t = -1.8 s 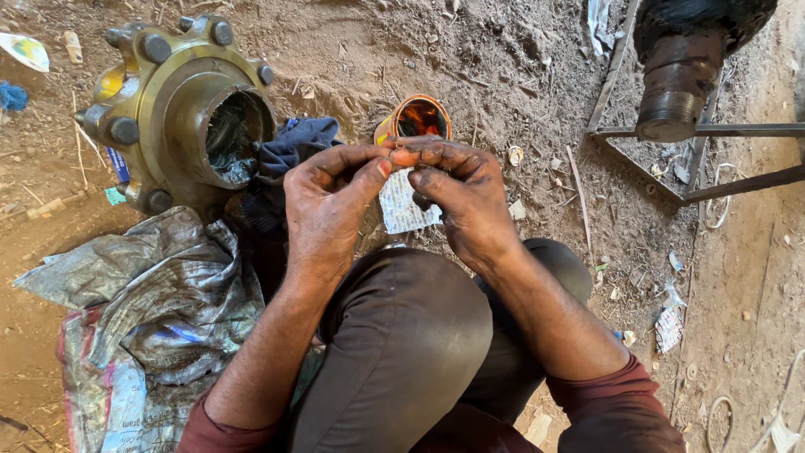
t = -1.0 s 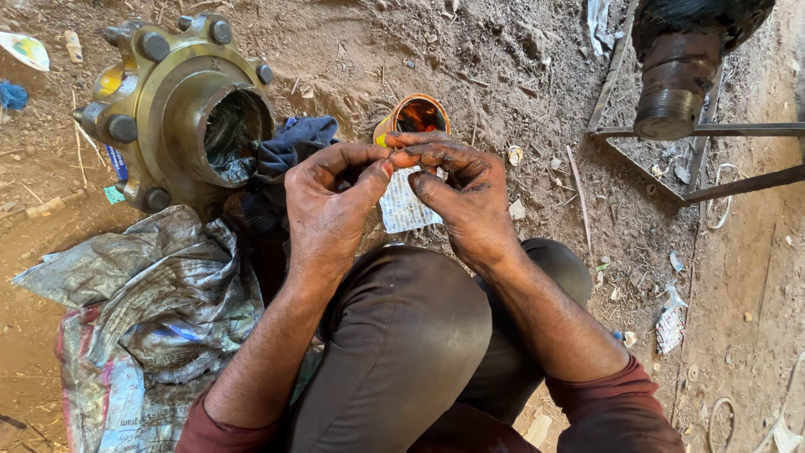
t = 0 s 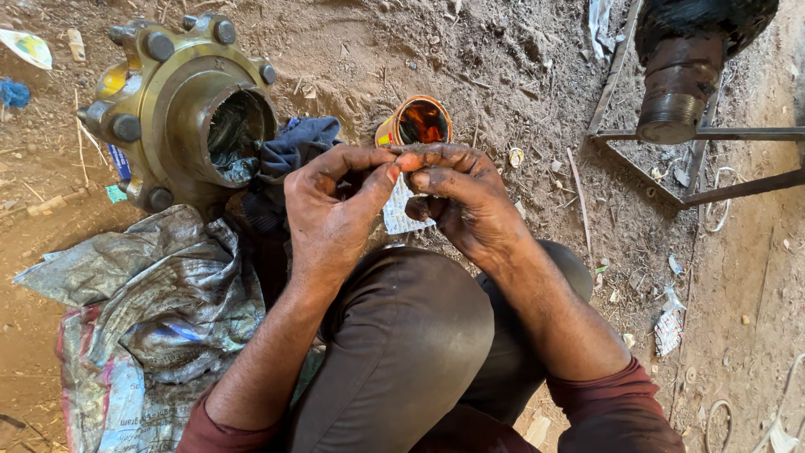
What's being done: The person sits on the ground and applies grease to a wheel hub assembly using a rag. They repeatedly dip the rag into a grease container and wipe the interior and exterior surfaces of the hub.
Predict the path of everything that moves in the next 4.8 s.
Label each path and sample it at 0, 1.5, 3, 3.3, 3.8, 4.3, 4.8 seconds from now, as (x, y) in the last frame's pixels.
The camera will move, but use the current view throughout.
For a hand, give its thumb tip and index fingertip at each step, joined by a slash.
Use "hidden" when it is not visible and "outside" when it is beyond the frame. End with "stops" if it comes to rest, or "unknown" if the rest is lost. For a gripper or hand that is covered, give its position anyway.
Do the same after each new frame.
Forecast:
left hand: (390, 168)/(388, 160) (314, 162)/(341, 145) (346, 146)/(341, 139) (350, 137)/(346, 127) (371, 122)/(366, 105) (370, 124)/(366, 110) (372, 125)/(370, 115)
right hand: (420, 176)/(412, 165) (374, 161)/(369, 146) (376, 140)/(368, 123) (378, 135)/(375, 114) (388, 120)/(390, 98) (384, 125)/(386, 102) (385, 126)/(387, 106)

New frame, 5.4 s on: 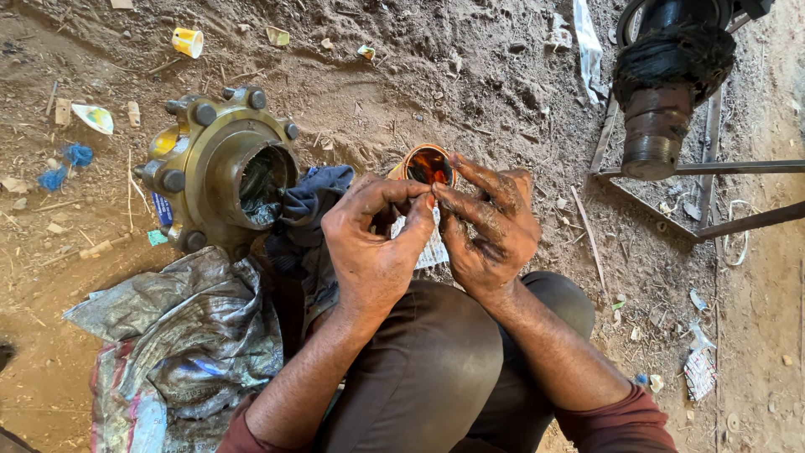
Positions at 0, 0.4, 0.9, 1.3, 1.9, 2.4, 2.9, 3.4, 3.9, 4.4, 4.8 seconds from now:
left hand: (426, 201)/(421, 194) (427, 202)/(418, 195) (426, 209)/(416, 201) (425, 212)/(415, 203) (433, 207)/(426, 196) (433, 206)/(425, 198) (430, 208)/(423, 199) (428, 213)/(417, 201) (429, 217)/(416, 210) (431, 213)/(421, 207) (435, 210)/(427, 199)
right hand: (441, 203)/(442, 185) (445, 207)/(441, 189) (440, 208)/(439, 195) (440, 210)/(440, 196) (447, 201)/(450, 187) (442, 203)/(447, 189) (443, 208)/(445, 193) (445, 215)/(441, 198) (439, 217)/(440, 202) (447, 204)/(449, 194) (447, 206)/(449, 195)

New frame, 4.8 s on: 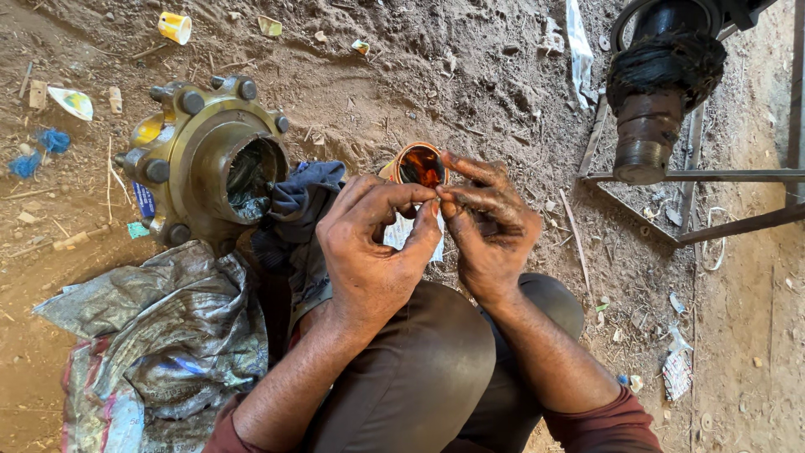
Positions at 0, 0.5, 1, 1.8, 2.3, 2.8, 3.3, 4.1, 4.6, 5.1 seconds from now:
left hand: (431, 206)/(423, 194) (426, 210)/(418, 198) (428, 214)/(416, 204) (423, 219)/(411, 208) (424, 224)/(413, 214) (411, 215)/(403, 212) (402, 210)/(402, 202) (319, 212)/(318, 204) (329, 250)/(333, 245) (312, 323)/(342, 287)
right hand: (443, 203)/(445, 192) (442, 208)/(445, 193) (438, 214)/(440, 196) (434, 217)/(437, 199) (434, 211)/(437, 195) (453, 197)/(444, 181) (455, 184)/(447, 171) (434, 177)/(433, 164) (427, 210)/(421, 199) (421, 209)/(410, 196)

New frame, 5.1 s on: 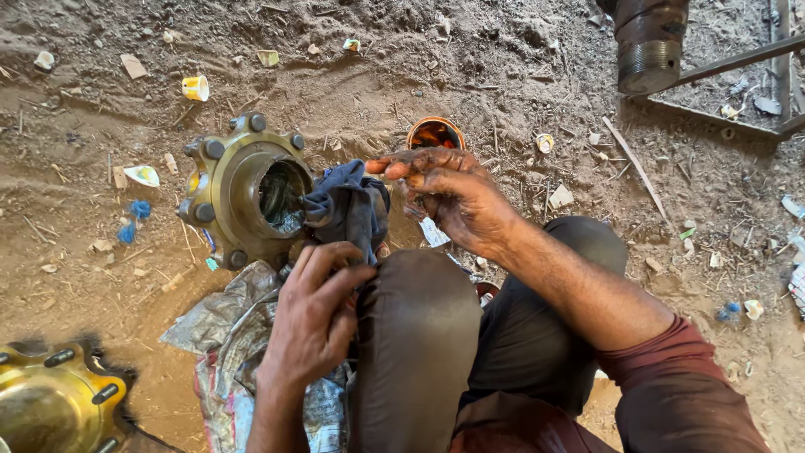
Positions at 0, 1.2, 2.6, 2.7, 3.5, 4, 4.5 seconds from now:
left hand: (345, 307)/(364, 271) (350, 220)/(347, 225) (375, 200)/(370, 189) (375, 201)/(371, 190) (371, 204)/(368, 198) stops
right hand: (417, 183)/(402, 175) (405, 182)/(393, 170) (398, 193)/(389, 187) (398, 194)/(389, 188) (395, 199)/(390, 191) stops

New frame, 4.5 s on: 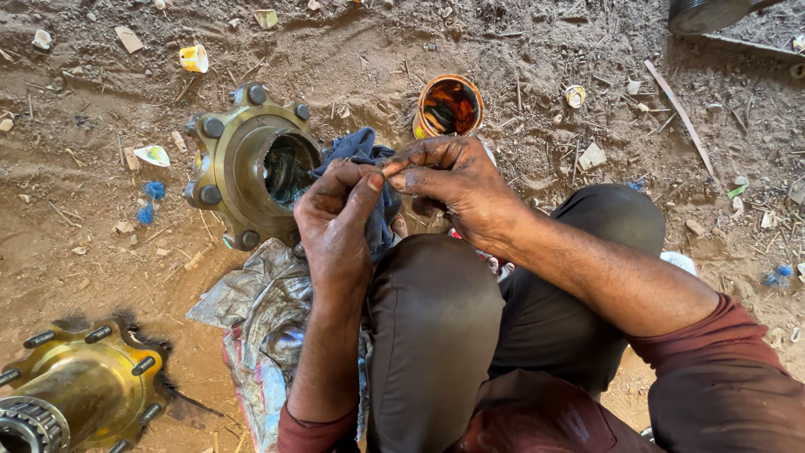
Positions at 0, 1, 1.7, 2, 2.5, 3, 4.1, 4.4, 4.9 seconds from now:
left hand: (377, 180)/(377, 178) (390, 160)/(391, 159) (392, 156)/(394, 148) (393, 156)/(394, 149) (397, 169)/(393, 163) (401, 158)/(389, 143) (406, 161)/(400, 156) (403, 163)/(397, 157) (402, 166)/(389, 165)
right hand: (401, 177)/(399, 172) (412, 157)/(410, 153) (413, 155)/(410, 147) (415, 155)/(412, 147) (423, 150)/(419, 137) (420, 150)/(416, 141) (414, 158)/(413, 145) (413, 161)/(414, 149) (408, 163)/(407, 153)

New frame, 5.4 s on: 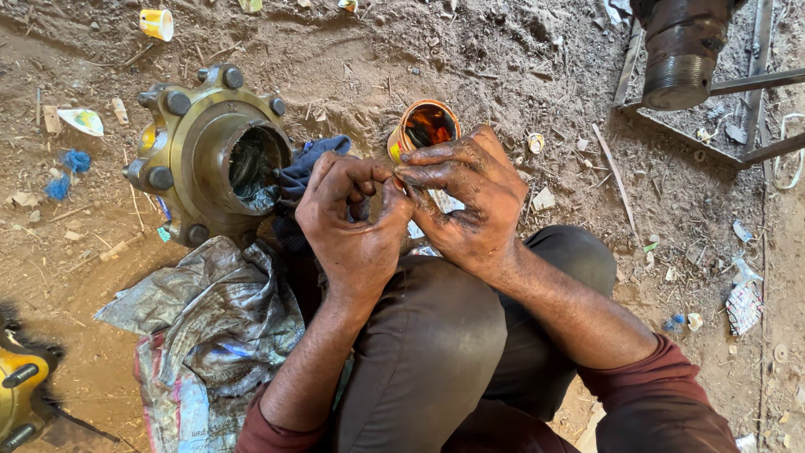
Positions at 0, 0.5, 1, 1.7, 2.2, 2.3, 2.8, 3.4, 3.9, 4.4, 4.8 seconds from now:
left hand: (395, 185)/(385, 180) (395, 188)/(383, 183) (384, 182)/(375, 184) (368, 176)/(366, 167) (394, 175)/(387, 171) (394, 176)/(387, 169) (371, 188)/(374, 179) (380, 248)/(374, 236) (385, 182)/(381, 166) stops
right hand: (398, 188)/(407, 173) (401, 185)/(406, 170) (413, 173)/(416, 161) (424, 161)/(419, 154) (417, 167)/(415, 154) (417, 166)/(413, 154) (414, 169)/(411, 155) (423, 164)/(419, 156) (414, 167)/(411, 159) (409, 177)/(405, 164) (409, 180)/(403, 164)

